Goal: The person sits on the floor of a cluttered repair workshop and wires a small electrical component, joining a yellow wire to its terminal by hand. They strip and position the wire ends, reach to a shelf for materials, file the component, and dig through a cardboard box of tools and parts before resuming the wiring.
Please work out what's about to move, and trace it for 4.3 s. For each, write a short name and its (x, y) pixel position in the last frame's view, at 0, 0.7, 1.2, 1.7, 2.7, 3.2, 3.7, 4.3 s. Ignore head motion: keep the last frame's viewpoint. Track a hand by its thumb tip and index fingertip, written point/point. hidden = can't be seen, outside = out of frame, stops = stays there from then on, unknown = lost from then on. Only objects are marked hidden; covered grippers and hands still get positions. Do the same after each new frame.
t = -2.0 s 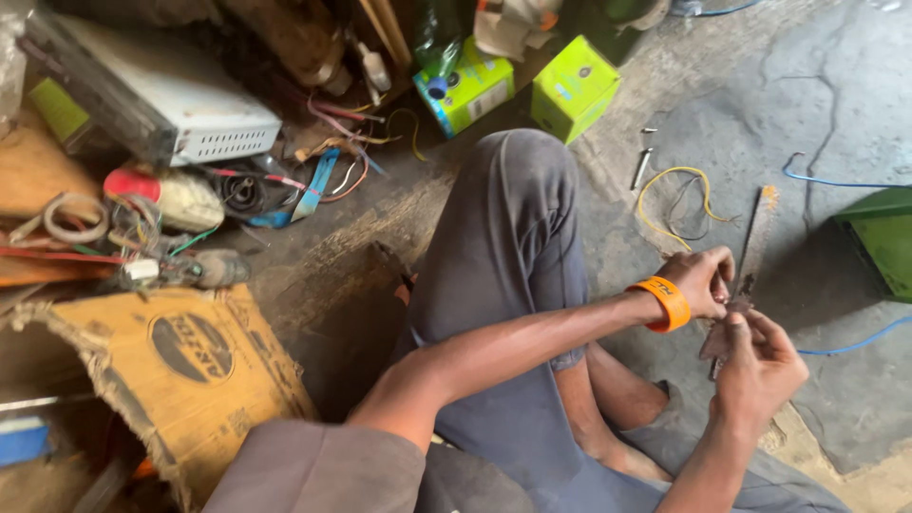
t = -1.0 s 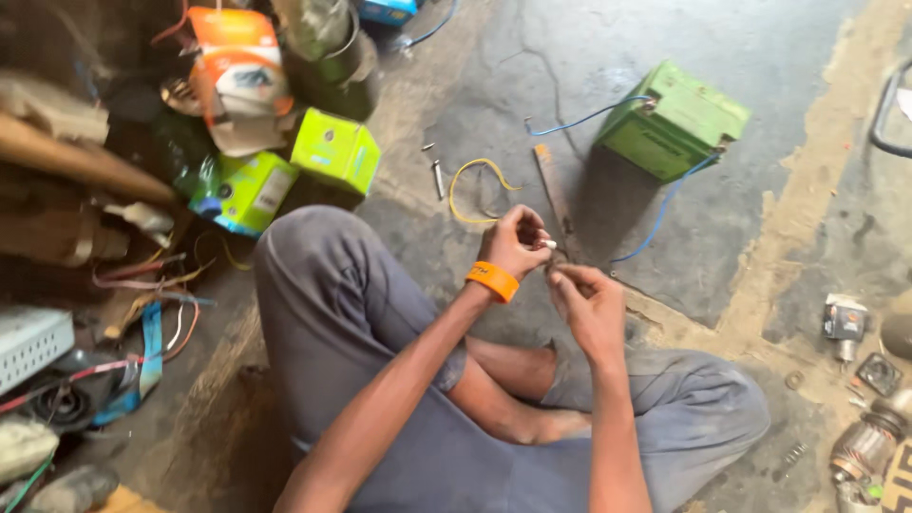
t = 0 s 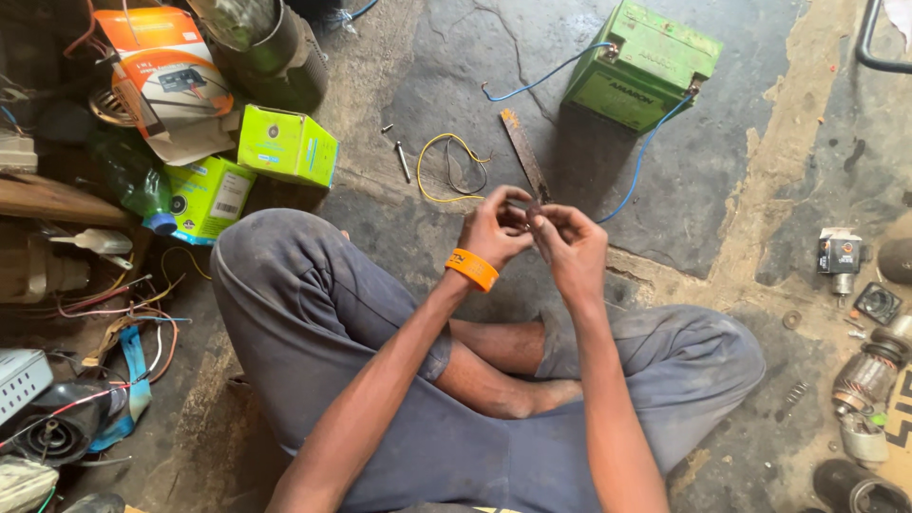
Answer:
small amber light bulb: (527, 212) (508, 264) (519, 216) (503, 210) (538, 224) (548, 233) (543, 222) (532, 217)
dark brown sandpaper scrap: (540, 225) (521, 284) stops
long blue battery lead: (640, 154) (640, 154) (616, 159) (580, 152) (603, 159) (552, 245) (548, 242) (608, 169)
short blue battery lead: (544, 76) (544, 76) (544, 76) (544, 76) (544, 76) (544, 76) (517, 131) (531, 157)
left hand: (536, 233)/(527, 203) (503, 260)/(505, 260) (513, 209)/(524, 205) (500, 213)/(502, 206) (546, 226)/(538, 219) (555, 234)/(542, 226) (550, 227)/(535, 223) (536, 222)/(519, 221)
right hand: (537, 222)/(538, 214) (551, 294)/(552, 288) (571, 229)/(575, 224) (561, 219)/(563, 207) (566, 224)/(571, 214) (548, 161)/(552, 149) (569, 153)/(570, 137) (553, 211)/(548, 196)

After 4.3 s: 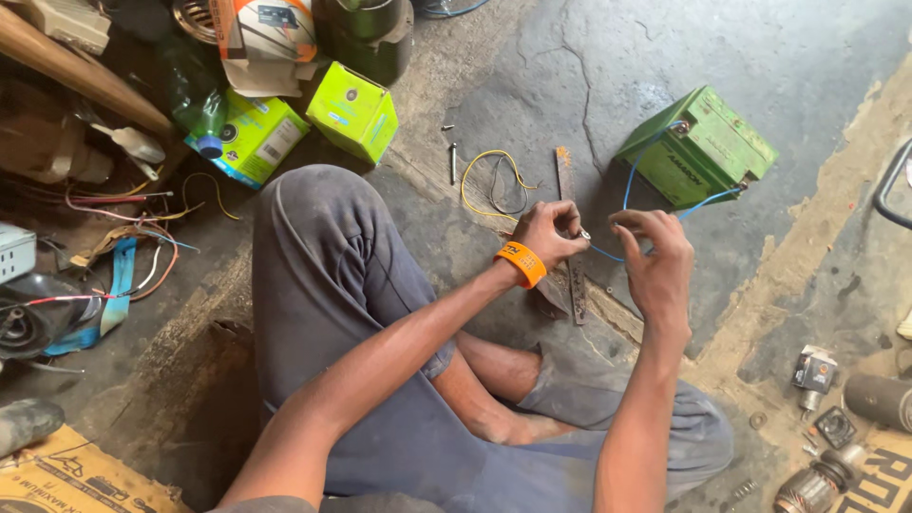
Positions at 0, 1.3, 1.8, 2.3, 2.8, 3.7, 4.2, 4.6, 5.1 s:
right hand: (616, 231)/(617, 215) (603, 243)/(595, 231) (597, 242)/(591, 230) (599, 247)/(591, 232) stops

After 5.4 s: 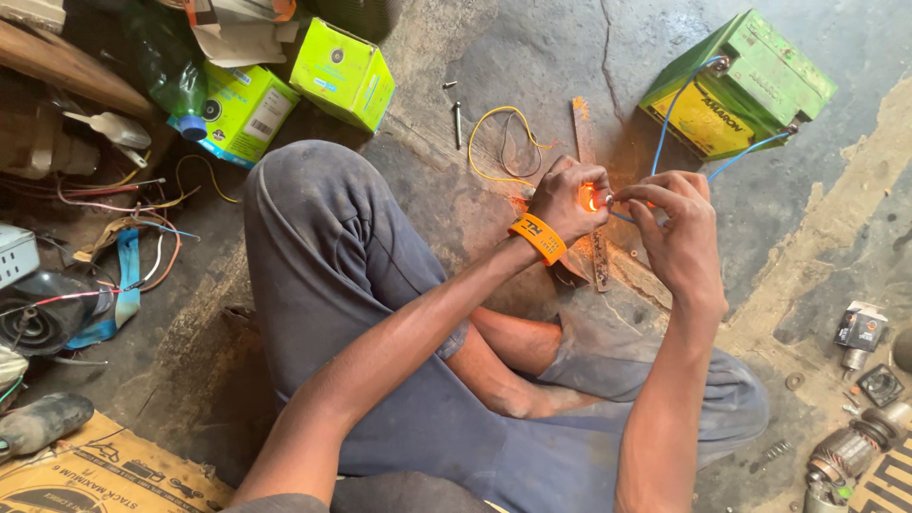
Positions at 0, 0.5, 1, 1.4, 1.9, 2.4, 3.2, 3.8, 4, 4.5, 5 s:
small amber light bulb: (594, 198) (603, 199) (598, 198) (587, 195) (598, 199) (606, 188) (619, 172) stops
long blue battery lead: (732, 161) (735, 160) (735, 158) (736, 156) (736, 157) (691, 188) stops
short blue battery lead: (667, 117) (674, 115) (675, 111) (687, 99) (687, 100) (695, 91) stops
left hand: (604, 205)/(597, 195) (602, 207)/(591, 203) (603, 208)/(586, 202) (602, 209)/(583, 203) (601, 204)/(582, 203) (500, 203)/(498, 165) (512, 363)/(512, 337) (615, 290)/(582, 189) (586, 294)/(560, 280) (608, 337)/(602, 308) (598, 362)/(607, 325)
right hand: (628, 209)/(621, 194) (630, 207)/(623, 194) (628, 207)/(621, 195) (625, 205)/(618, 194) (635, 199)/(628, 186) (784, 258)/(851, 235) (628, 304)/(629, 295) (598, 305)/(571, 290) (567, 294)/(543, 298) (574, 340)/(562, 341) (561, 368)/(557, 350)

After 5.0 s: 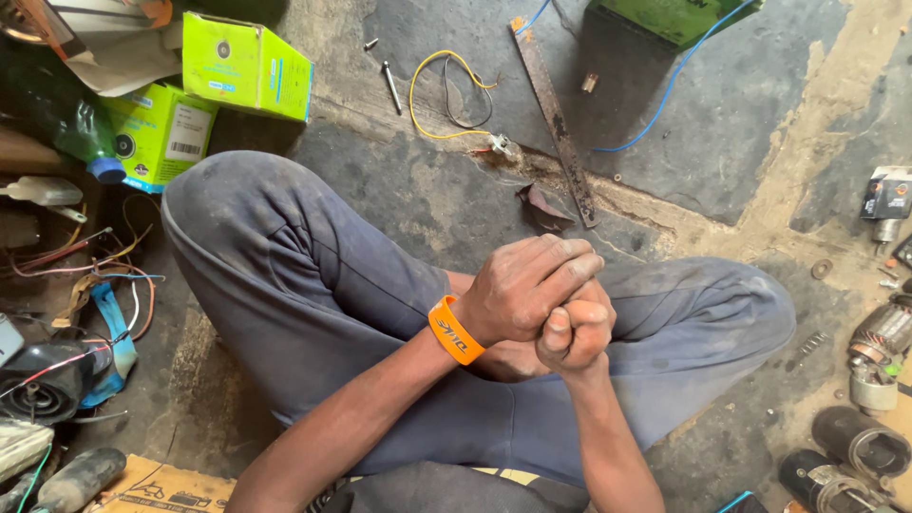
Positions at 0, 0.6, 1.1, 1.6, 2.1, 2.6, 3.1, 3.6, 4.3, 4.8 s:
left hand: (592, 301)/(593, 259) (592, 297)/(589, 255) (438, 164)/(433, 135) (457, 182)/(451, 174) (470, 163)/(474, 159) (505, 146)/(503, 144) (538, 132)/(529, 122) (531, 140)/(527, 132) (404, 283)/(477, 273) (444, 299)/(492, 281)
right hand: (556, 315)/(553, 295) (553, 301)/(553, 290) (497, 258)/(505, 247) (491, 259)/(501, 247) (497, 259)/(504, 246) (508, 252)/(511, 238) (513, 244)/(516, 233) (506, 254)/(508, 240) (520, 260)/(517, 257) (528, 265)/(514, 255)

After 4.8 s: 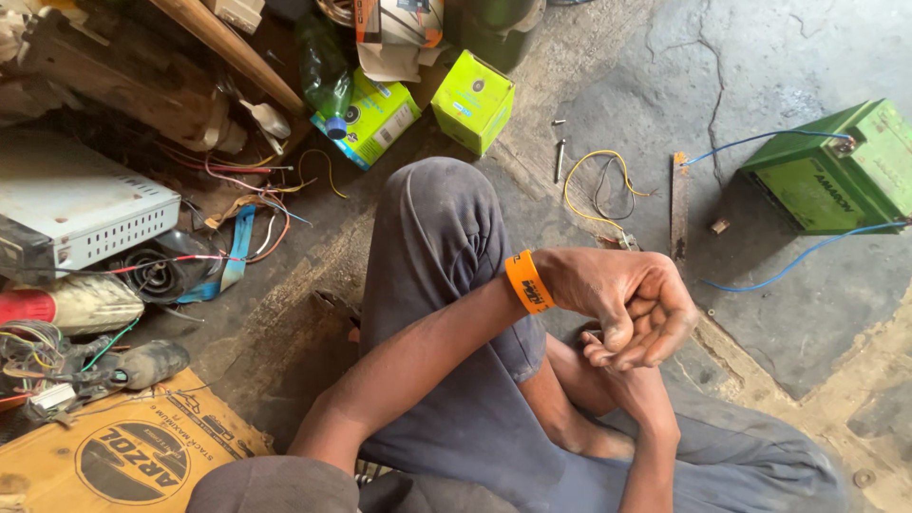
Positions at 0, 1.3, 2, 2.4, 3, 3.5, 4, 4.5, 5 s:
dark cloth rag: hidden hidden outside (723, 278) (715, 337) (690, 337) (727, 340) (690, 335) (690, 335)
bulb holder with yellow and black wires: (601, 198) (601, 198) (601, 198) (601, 198) (601, 198) (601, 198) (601, 198) (601, 198) (606, 173)
left hand: (612, 357)/(644, 360) (622, 148)/(637, 157) (645, 116)/(629, 111) (683, 287)/(716, 235) (633, 334)/(650, 329) (656, 324)/(669, 283) (668, 245)/(678, 246) (685, 249)/(682, 253) (651, 209)/(647, 213)
right hand: (596, 357)/(585, 342) outside outside (700, 284)/(695, 265) (728, 296)/(707, 308) (658, 299)/(644, 310) (724, 328)/(700, 318) (547, 311)/(547, 321) (628, 265)/(640, 256)

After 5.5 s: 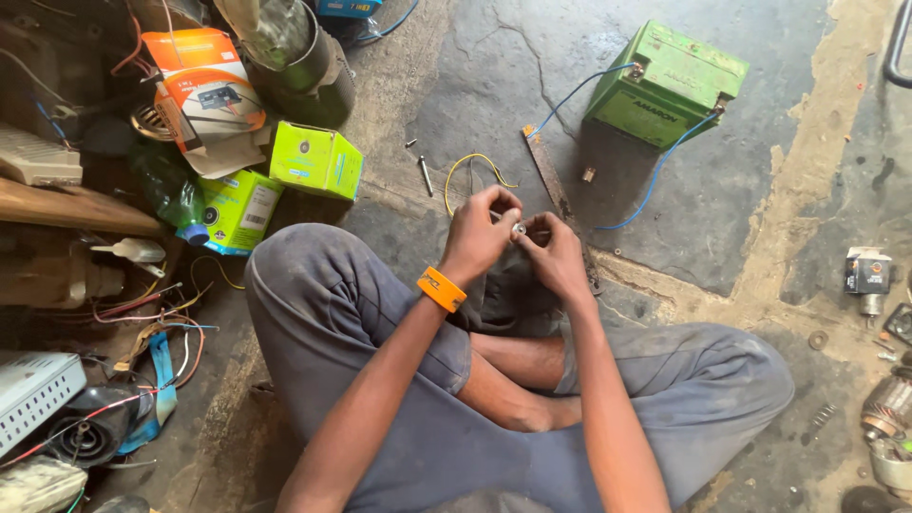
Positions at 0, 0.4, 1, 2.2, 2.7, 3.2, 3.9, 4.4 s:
bulb holder with yellow and black wires: (476, 182) (477, 190) (492, 193) (474, 187) (466, 196) stops
left hand: (516, 210)/(514, 207) (507, 233)/(506, 217) (523, 229)/(515, 224) (532, 223)/(531, 224) (520, 268)/(530, 275) (480, 291)/(519, 305) (538, 222)/(550, 208) (539, 227)/(551, 216)
right hand: (519, 235)/(528, 230) (532, 227)/(528, 222) (540, 220)/(533, 219) (526, 236)/(528, 231) (571, 229)/(584, 212) (572, 227)/(577, 215) (566, 235)/(565, 202) (565, 242)/(560, 208)

